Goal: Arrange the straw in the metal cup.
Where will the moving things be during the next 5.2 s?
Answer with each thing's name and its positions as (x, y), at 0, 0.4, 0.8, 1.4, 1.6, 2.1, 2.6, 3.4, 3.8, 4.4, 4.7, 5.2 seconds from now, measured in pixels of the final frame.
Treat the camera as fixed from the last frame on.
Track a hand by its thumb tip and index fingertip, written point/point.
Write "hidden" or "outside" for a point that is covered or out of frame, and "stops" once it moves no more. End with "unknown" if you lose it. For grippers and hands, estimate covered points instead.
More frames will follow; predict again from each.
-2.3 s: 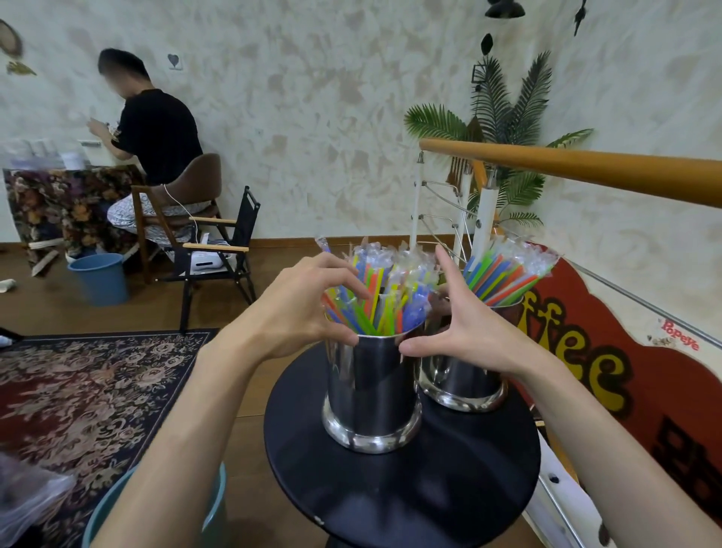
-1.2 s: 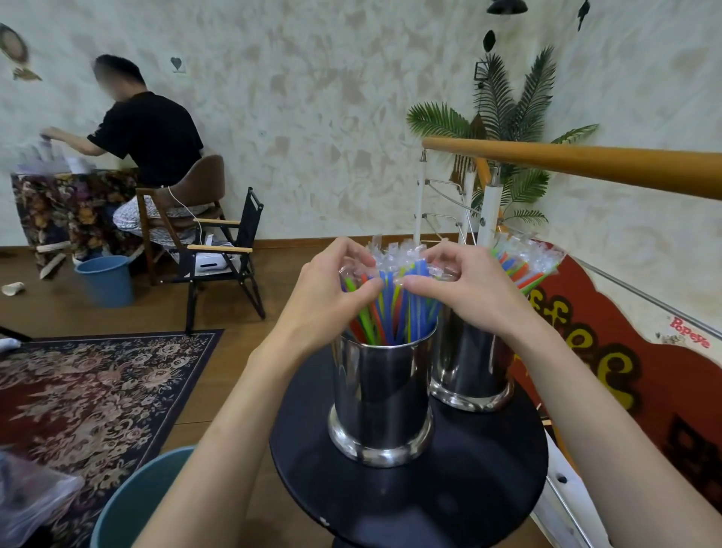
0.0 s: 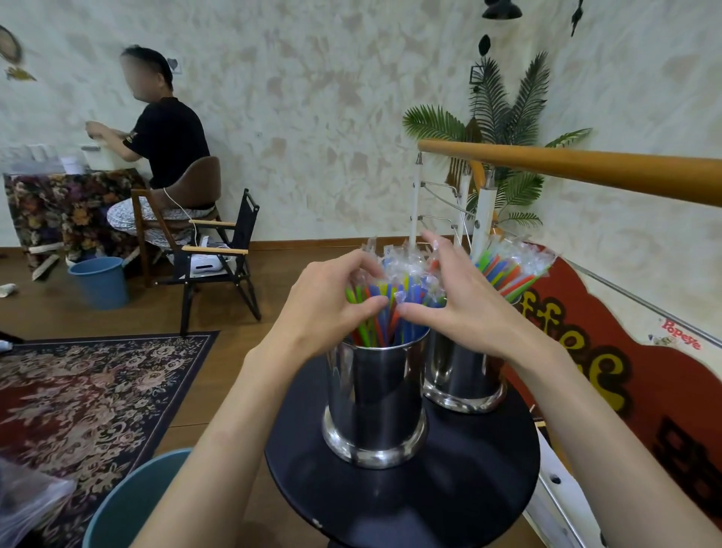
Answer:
bunch of colorful wrapped straws: (388, 301) (387, 301) (375, 305) (375, 305) (375, 305) (375, 305) (375, 305) (397, 295) (380, 295) (373, 300) (373, 297) (379, 298)
blue straw: hidden hidden (375, 274) (368, 248) (371, 243) (402, 211) (372, 256) hidden hidden hidden hidden hidden
left hand: (388, 297)/(380, 276) (388, 269)/(385, 269) (377, 224)/(383, 226) (375, 181)/(370, 191) (377, 178)/(370, 188) (369, 244)/(378, 234) (367, 204)/(361, 173) (418, 305)/(394, 279) (378, 275)/(368, 252) (383, 265)/(378, 243) (363, 273)/(369, 242) (405, 290)/(382, 256)
right hand: (393, 307)/(418, 224) (386, 324)/(412, 222) (413, 232)/(406, 223) (386, 252)/(361, 244) (391, 263)/(358, 265) (396, 206)/(389, 189) (360, 266)/(377, 284) (401, 309)/(412, 281) (388, 271)/(398, 272) (368, 293)/(395, 251) (387, 290)/(396, 247) (392, 293)/(392, 251)

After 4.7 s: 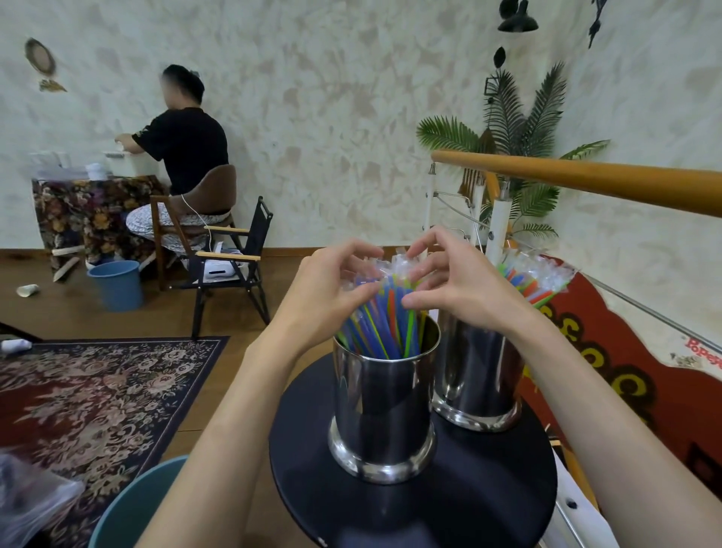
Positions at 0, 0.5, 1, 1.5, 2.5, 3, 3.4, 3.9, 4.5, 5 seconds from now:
bunch of colorful wrapped straws: (386, 310) (391, 311) (392, 311) (391, 312) (394, 307) (390, 307) (386, 308) (403, 305) (397, 310) (394, 310)
left hand: (376, 284)/(382, 253) (418, 304)/(395, 267) (384, 295)/(389, 266) (398, 279)/(398, 274) (394, 302)/(391, 265) (385, 370)/(382, 263) (364, 361)/(344, 244) (428, 351)/(387, 245) (394, 303)/(381, 260) (384, 299)/(377, 253)
right hand: (399, 302)/(410, 259) (405, 305)/(406, 263) (417, 317)/(403, 265) (400, 313)/(417, 286) (389, 370)/(420, 265) (385, 375)/(409, 272) (411, 364)/(441, 266) (385, 373)/(438, 258) (405, 332)/(430, 266) (419, 304)/(418, 299)

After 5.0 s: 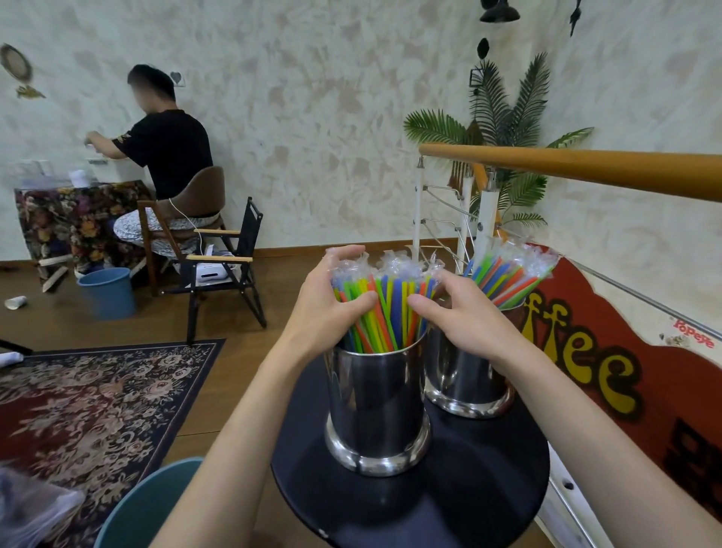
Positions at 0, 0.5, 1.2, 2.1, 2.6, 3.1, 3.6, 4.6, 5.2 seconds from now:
steel cup: (378, 411) (378, 411) (374, 397) (375, 393) (366, 405) (366, 405) (367, 405) (366, 404) (365, 377)
bunch of colorful wrapped straws: (384, 303) (387, 298) (377, 299) (382, 291) (374, 299) (366, 301) (363, 298) (361, 297) (355, 284)
left hand: (373, 293)/(365, 248) (393, 296)/(377, 248) (373, 276)/(332, 220) (413, 329)/(361, 240) (369, 296)/(357, 255) (354, 292)/(320, 237) (364, 344)/(321, 265) (352, 342)/(300, 264) (353, 321)/(340, 299)
right hand: (408, 296)/(408, 291) (385, 332)/(404, 289) (374, 348)/(421, 249) (367, 352)/(417, 254) (383, 324)/(412, 265) (388, 343)/(437, 255) (373, 352)/(380, 274) (374, 358)/(389, 280) (376, 336)/(396, 300)

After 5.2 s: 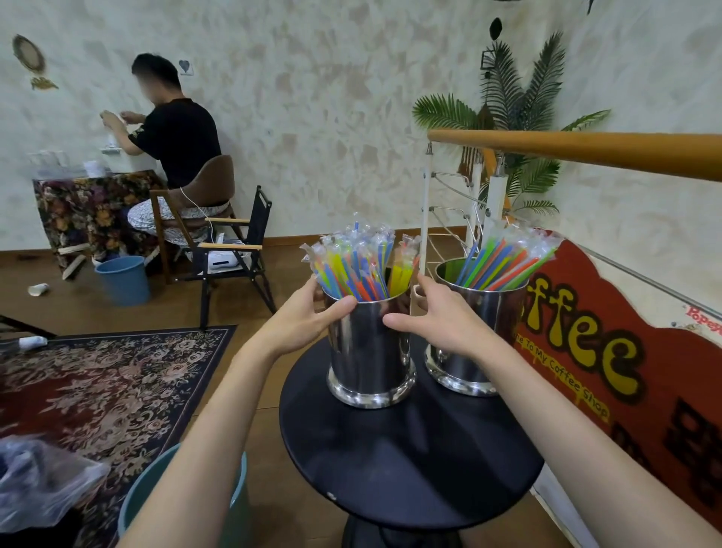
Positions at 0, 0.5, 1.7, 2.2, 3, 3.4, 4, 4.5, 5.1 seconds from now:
steel cup: (370, 353) (372, 352) (369, 342) (376, 338) stops
steel cup: (474, 337) (474, 337) (476, 378) (479, 382) (494, 384) (479, 384) (465, 380) stops
bunch of colorful wrapped straws: (504, 259) (504, 259) (501, 283) (511, 284) (522, 283) (514, 281) (508, 267) (491, 278) (484, 276)
left hand: (359, 301)/(347, 282) (379, 338)/(330, 346) (369, 322)/(340, 292) (455, 328)/(438, 279) (497, 331)/(482, 336) (500, 282)/(481, 289) (512, 312)/(503, 304) (442, 263)/(440, 258) (447, 279)/(447, 268)
right hand: (382, 316)/(401, 283) (524, 309)/(547, 312) (488, 357)/(495, 275) (512, 360)/(496, 291) (525, 326)/(502, 302) (517, 326)/(494, 292) (520, 300)/(527, 298) (485, 284)/(513, 297) (486, 281)/(497, 287)

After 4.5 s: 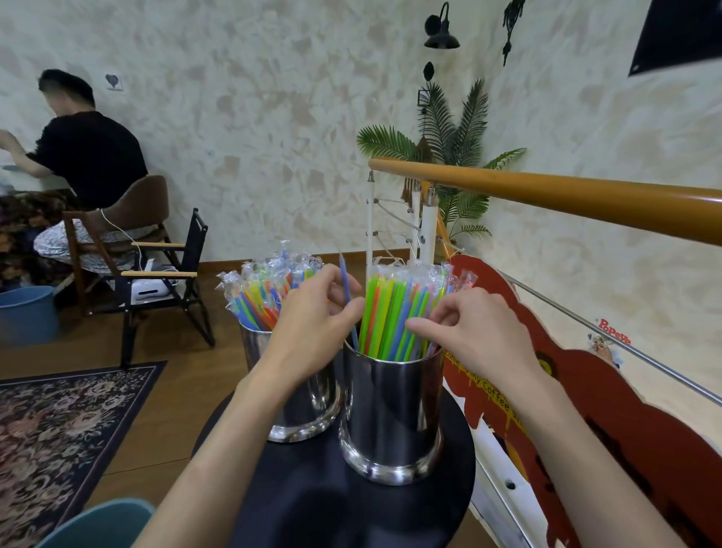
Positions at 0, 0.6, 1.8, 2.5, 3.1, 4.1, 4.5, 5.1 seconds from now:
bunch of colorful wrapped straws: (408, 313) (402, 311) (396, 308) (396, 306) (392, 312) (395, 302) (391, 303) (387, 317)
blue straw: (349, 298) (358, 302) (358, 307) (353, 307) (349, 307) (330, 298) (321, 297) (337, 304)
blue straw: hidden hidden hidden (406, 268) (412, 239) (337, 288) (327, 288) (337, 294)
left hand: (361, 299)/(358, 293) (367, 314)/(369, 302) (367, 317)/(376, 311) (374, 307)/(374, 305) (367, 309)/(367, 303) (347, 291)/(341, 298) (340, 302)/(342, 313) (362, 306)/(362, 300)
right hand: (404, 319)/(431, 331) (405, 315)/(415, 322) (384, 321)/(398, 326) (402, 259)/(414, 245) (411, 230)/(398, 221) (376, 335)/(370, 326) (344, 306)/(381, 305) (372, 288)/(367, 306)

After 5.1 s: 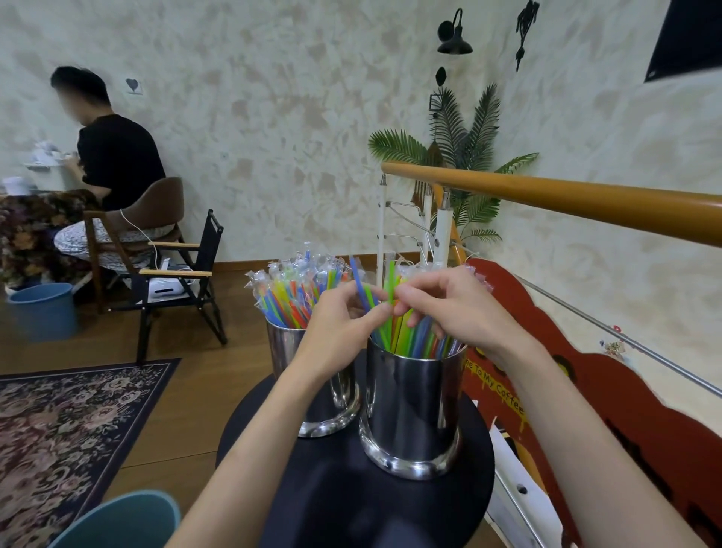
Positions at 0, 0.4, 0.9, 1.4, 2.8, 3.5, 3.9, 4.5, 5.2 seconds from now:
blue straw: (364, 303) (366, 299) (373, 303) (381, 305) (365, 300) stops
left hand: (389, 305)/(388, 300) (398, 308)/(388, 314) (401, 324)/(399, 317) (414, 323)/(409, 312) (397, 321)/(397, 314) (402, 322)/(399, 316) (399, 318)/(401, 312) (400, 320)/(400, 310) (400, 325)/(402, 317)
right hand: (399, 289)/(394, 306) (407, 313)/(442, 330) (414, 315)/(427, 324) (408, 315)/(421, 312) (404, 300)/(424, 306) (409, 298)/(429, 303) (408, 309)/(423, 315) (406, 309)/(418, 308) (389, 304)/(398, 295)

